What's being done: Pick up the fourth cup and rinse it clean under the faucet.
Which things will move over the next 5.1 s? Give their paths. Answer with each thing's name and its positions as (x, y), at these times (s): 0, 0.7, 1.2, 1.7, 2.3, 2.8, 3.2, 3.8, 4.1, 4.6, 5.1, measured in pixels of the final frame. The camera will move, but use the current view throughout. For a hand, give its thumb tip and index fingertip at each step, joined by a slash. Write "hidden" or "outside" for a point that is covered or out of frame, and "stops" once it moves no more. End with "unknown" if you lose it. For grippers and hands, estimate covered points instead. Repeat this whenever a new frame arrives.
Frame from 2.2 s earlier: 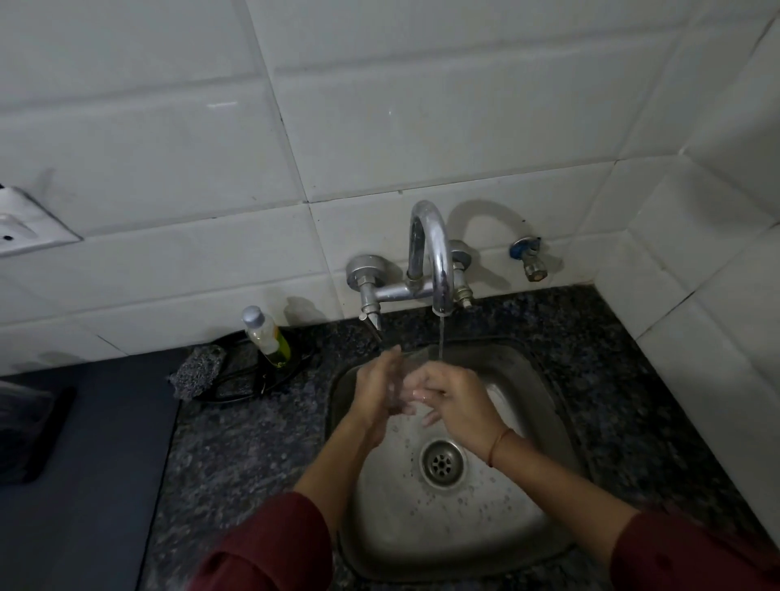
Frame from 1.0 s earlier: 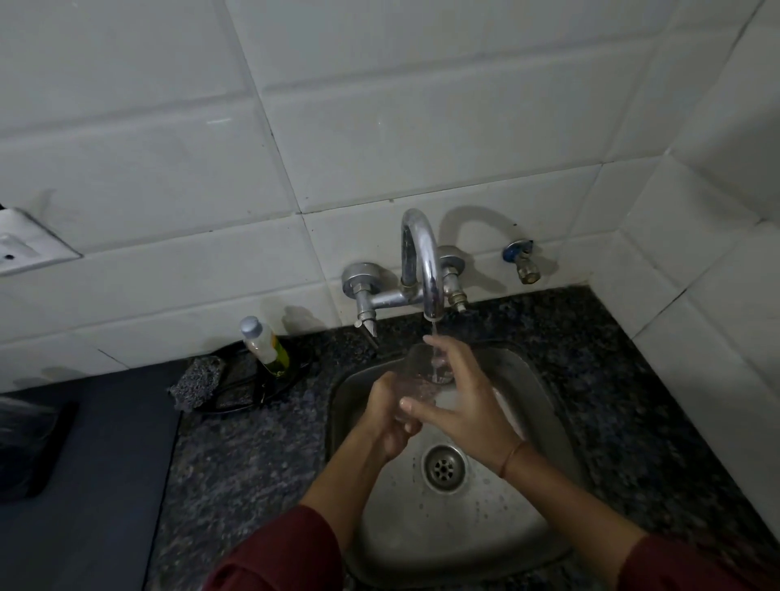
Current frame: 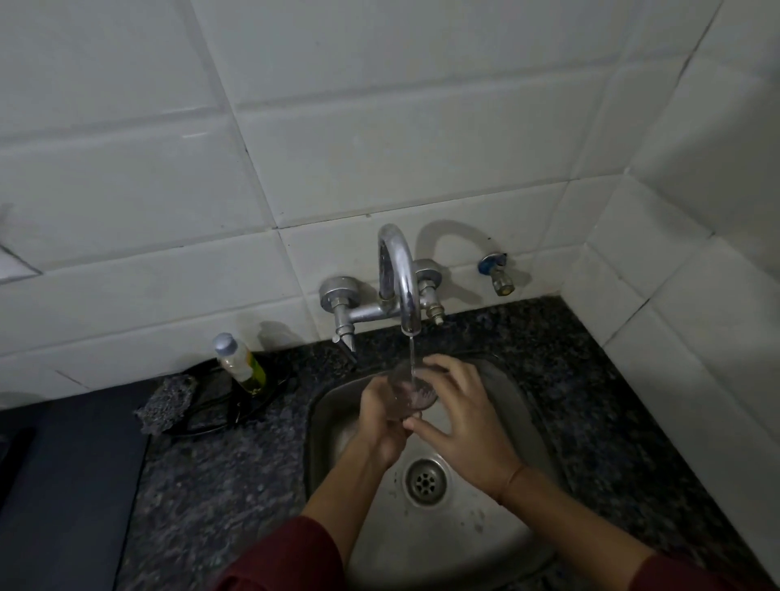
clear drinking glass: (411, 389) (391, 388) (403, 380) (394, 396) (397, 384) (400, 398) (401, 378) (399, 397) (408, 405) (411, 380) (417, 406)
left hand: (397, 380)/(417, 380) (390, 368)/(409, 381) (382, 360)/(405, 378) (391, 359)/(413, 382) (381, 365)/(401, 393) (396, 365)/(421, 390) (391, 355)/(414, 368) (382, 371)/(397, 394) (388, 379)/(409, 403) (392, 378)/(418, 388) (405, 375)/(427, 378)
right hand: (407, 417)/(410, 372) (391, 402)/(385, 400) (406, 403)/(393, 405) (406, 410)/(394, 408) (406, 408)/(392, 412) (420, 406)/(409, 413) (416, 393)/(394, 386) (418, 398)/(403, 401) (436, 408)/(416, 412) (414, 400)/(416, 380) (410, 376)/(403, 383)

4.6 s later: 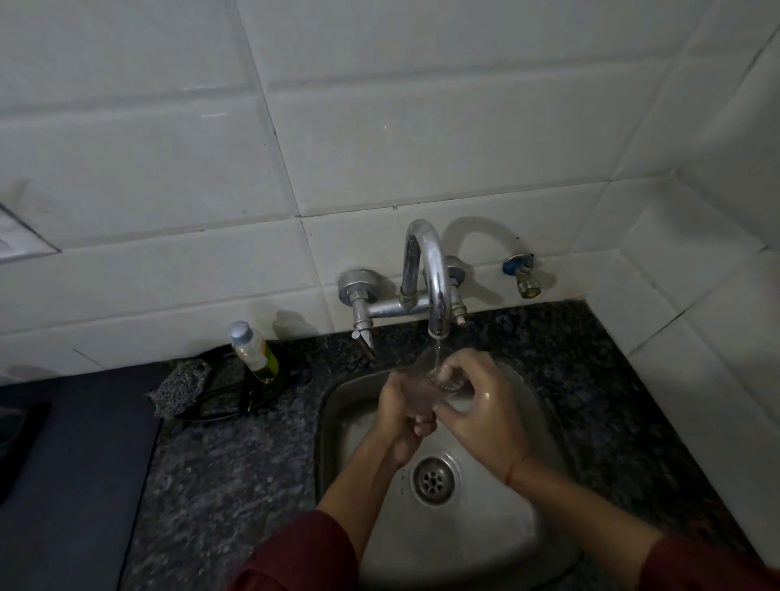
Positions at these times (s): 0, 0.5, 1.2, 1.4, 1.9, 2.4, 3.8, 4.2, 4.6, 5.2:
clear drinking glass: (430, 381) (434, 407) (420, 392) (420, 396) (419, 384) (433, 406) (426, 396) (416, 403) (434, 399) (434, 420)
left hand: (410, 377)/(436, 390) (424, 375)/(446, 379) (415, 351)/(414, 381) (400, 353)/(401, 383) (398, 352)/(407, 366) (432, 360)/(431, 398) (399, 367)/(417, 376) (367, 353)/(344, 340) (376, 354)/(359, 328) (379, 357)/(372, 331)
right hand: (434, 403)/(438, 383) (429, 377)/(420, 383) (411, 420)/(414, 402) (400, 415)/(402, 411) (396, 366)/(389, 377) (419, 430)/(420, 389) (429, 365)/(404, 382) (395, 422)/(429, 381) (411, 418)/(443, 378) (414, 414)/(450, 385)

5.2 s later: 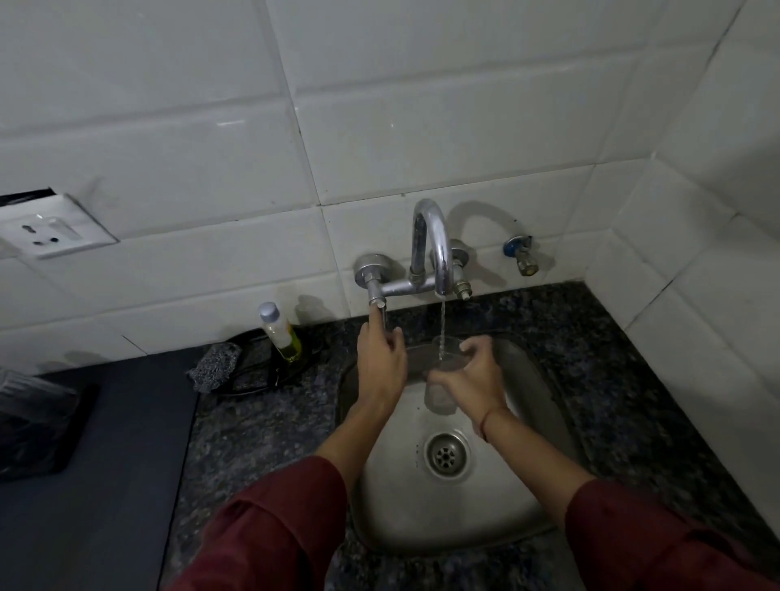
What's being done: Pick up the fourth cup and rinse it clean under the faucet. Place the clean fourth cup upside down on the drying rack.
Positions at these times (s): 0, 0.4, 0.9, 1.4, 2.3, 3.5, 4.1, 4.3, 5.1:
clear drinking glass: (444, 381) (440, 388) (435, 368) (463, 379) (494, 372) (464, 413) (152, 502) (43, 493) outside
left hand: (394, 328)/(386, 306) (410, 347)/(427, 355) (414, 376)/(436, 371) (420, 362)/(432, 365) (433, 355)/(449, 360) (415, 406)/(427, 398) (66, 554)/(75, 539) outside (30, 519)/(3, 508)
right hand: (426, 375)/(458, 350) (418, 375)/(420, 379) (406, 391)/(429, 354) (439, 384)/(464, 348) (467, 378)/(489, 347) (440, 415)/(469, 387) (117, 528)/(154, 478) outside/(46, 458) outside

